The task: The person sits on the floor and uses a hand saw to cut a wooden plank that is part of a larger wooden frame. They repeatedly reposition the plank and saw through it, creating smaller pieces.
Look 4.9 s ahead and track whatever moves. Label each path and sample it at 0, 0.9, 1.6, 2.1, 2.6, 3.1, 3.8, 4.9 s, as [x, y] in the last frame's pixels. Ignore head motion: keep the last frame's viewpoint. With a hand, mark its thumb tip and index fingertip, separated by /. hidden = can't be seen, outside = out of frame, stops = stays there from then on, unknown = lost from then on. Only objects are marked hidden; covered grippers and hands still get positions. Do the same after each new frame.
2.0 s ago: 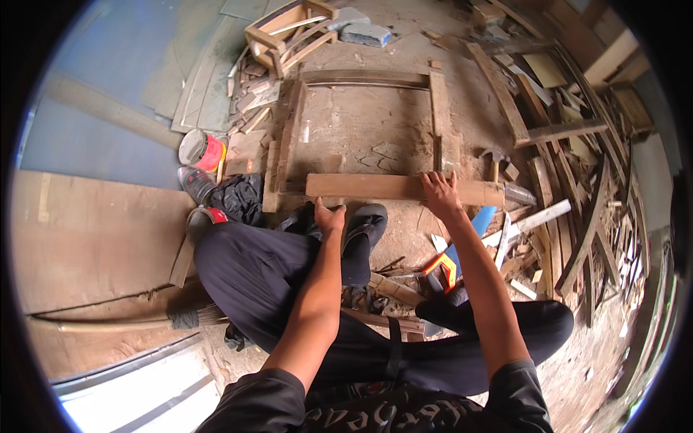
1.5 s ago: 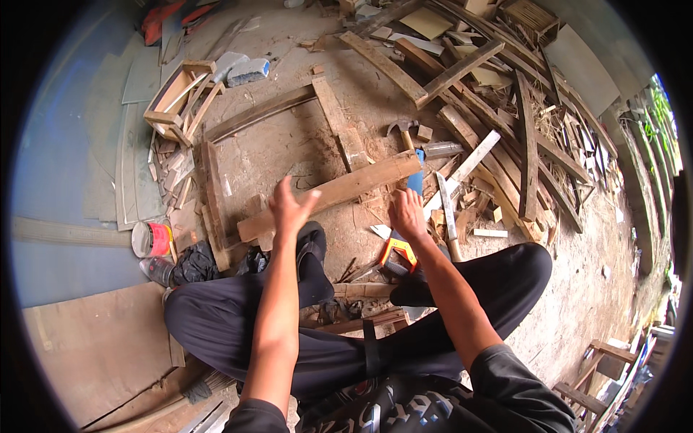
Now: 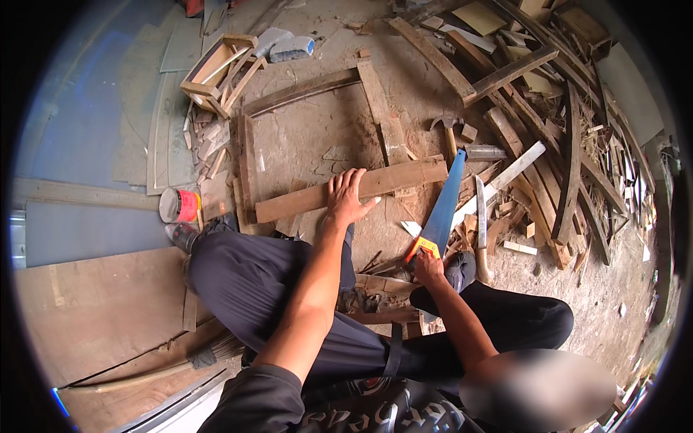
left hand: [375, 202]/[363, 168] [305, 217]/[282, 215] [287, 221]/[291, 226] [291, 218]/[295, 223] [277, 220]/[265, 223] [304, 200]/[288, 194] [304, 218]/[284, 216] [272, 221]/[267, 216]
right hand: [416, 266]/[419, 261] [360, 192]/[353, 171] [366, 192]/[359, 164] [365, 193]/[353, 169] [363, 195]/[352, 166] [407, 185]/[421, 152] [439, 168]/[446, 166] [441, 168]/[446, 168]

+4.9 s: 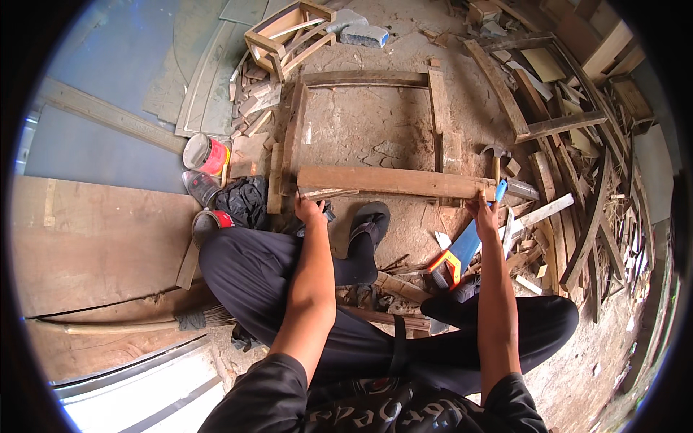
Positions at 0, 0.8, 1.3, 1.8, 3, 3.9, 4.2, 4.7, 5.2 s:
hand saw with orange handle: [466, 242] [466, 242] [466, 242] [466, 242] [466, 242] [466, 242] [475, 231] [478, 230] [512, 216]
left hand: [300, 196]/[295, 190] [293, 182]/[295, 190] [304, 178]/[311, 182] [337, 164]/[310, 152] [369, 196]/[360, 161] [438, 173]/[424, 167] [438, 175]/[423, 178] [451, 193]/[426, 181] [448, 189]/[428, 177]
right hand: [481, 190]/[483, 192] [478, 190]/[482, 189] [479, 190]/[481, 188] [480, 191]/[483, 190] [476, 189]/[481, 189] [454, 232]/[459, 235] [422, 272]/[441, 265] [431, 284]/[441, 276] [500, 291]/[499, 303]

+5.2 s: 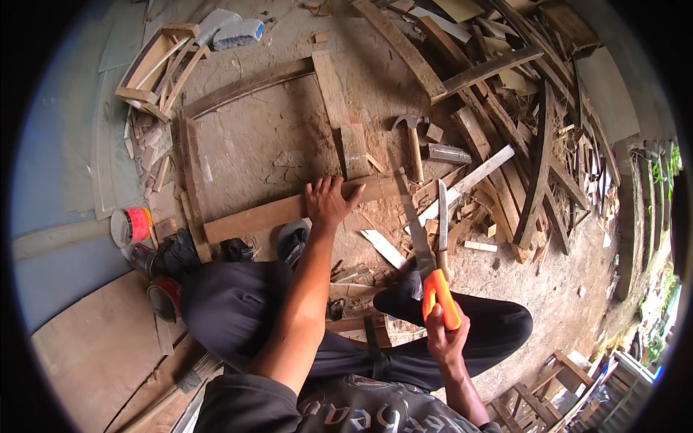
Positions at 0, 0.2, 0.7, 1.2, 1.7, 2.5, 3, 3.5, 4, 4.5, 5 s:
hand saw with orange handle: [421, 248] [409, 246] [409, 248] [405, 237] [406, 240] [395, 225] [404, 228] [411, 247] [400, 212] [412, 261] [398, 191]
right hand: [433, 304]/[435, 312] [421, 306]/[427, 316] [415, 295]/[426, 308] [411, 289]/[416, 299] [413, 285]/[416, 295] [397, 271]/[402, 280] [406, 278]/[409, 274] [417, 294]/[417, 304] [404, 265]/[407, 276] [415, 301]/[413, 306] [402, 252]/[405, 260]

